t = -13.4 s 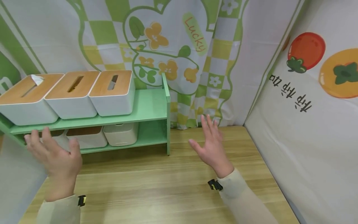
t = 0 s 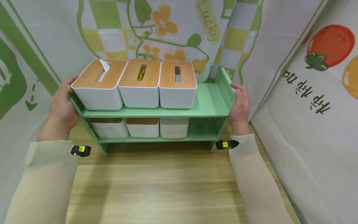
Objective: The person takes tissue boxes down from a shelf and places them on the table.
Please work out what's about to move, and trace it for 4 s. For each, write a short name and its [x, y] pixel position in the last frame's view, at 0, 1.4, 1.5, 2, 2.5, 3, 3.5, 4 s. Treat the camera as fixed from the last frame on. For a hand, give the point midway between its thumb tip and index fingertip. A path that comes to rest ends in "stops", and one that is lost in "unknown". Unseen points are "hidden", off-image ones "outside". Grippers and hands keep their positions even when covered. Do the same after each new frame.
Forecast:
right hand: [228, 87] [228, 88] [228, 87] [222, 87] [210, 85] [182, 87] [166, 88] [169, 89]

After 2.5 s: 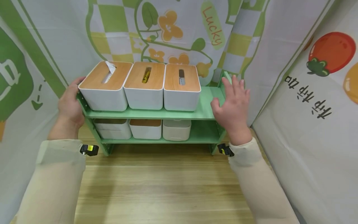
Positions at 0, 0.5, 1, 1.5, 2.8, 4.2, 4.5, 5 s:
white tissue box with wooden lid: [182, 86] [182, 86] [182, 86] [185, 86] hidden [207, 88] [208, 90] [210, 93]
right hand: [214, 89] [187, 90] [170, 90] [174, 91] unknown

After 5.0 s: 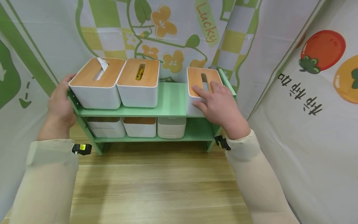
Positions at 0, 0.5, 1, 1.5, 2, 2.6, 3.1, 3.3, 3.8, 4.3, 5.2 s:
white tissue box with wooden lid: [205, 90] [205, 94] [205, 96] [206, 98] [206, 99] [207, 99] [207, 101] [208, 101] [206, 103] [207, 103] [205, 109]

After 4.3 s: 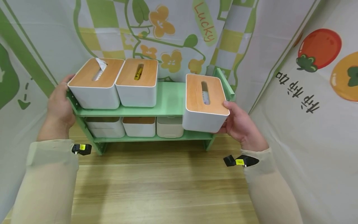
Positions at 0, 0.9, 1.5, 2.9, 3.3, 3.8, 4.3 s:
white tissue box with wooden lid: [205, 102] [204, 108] [201, 122] [193, 163] [194, 168] stops
right hand: [213, 102] [213, 111] [209, 126] [201, 160] [202, 163] stops

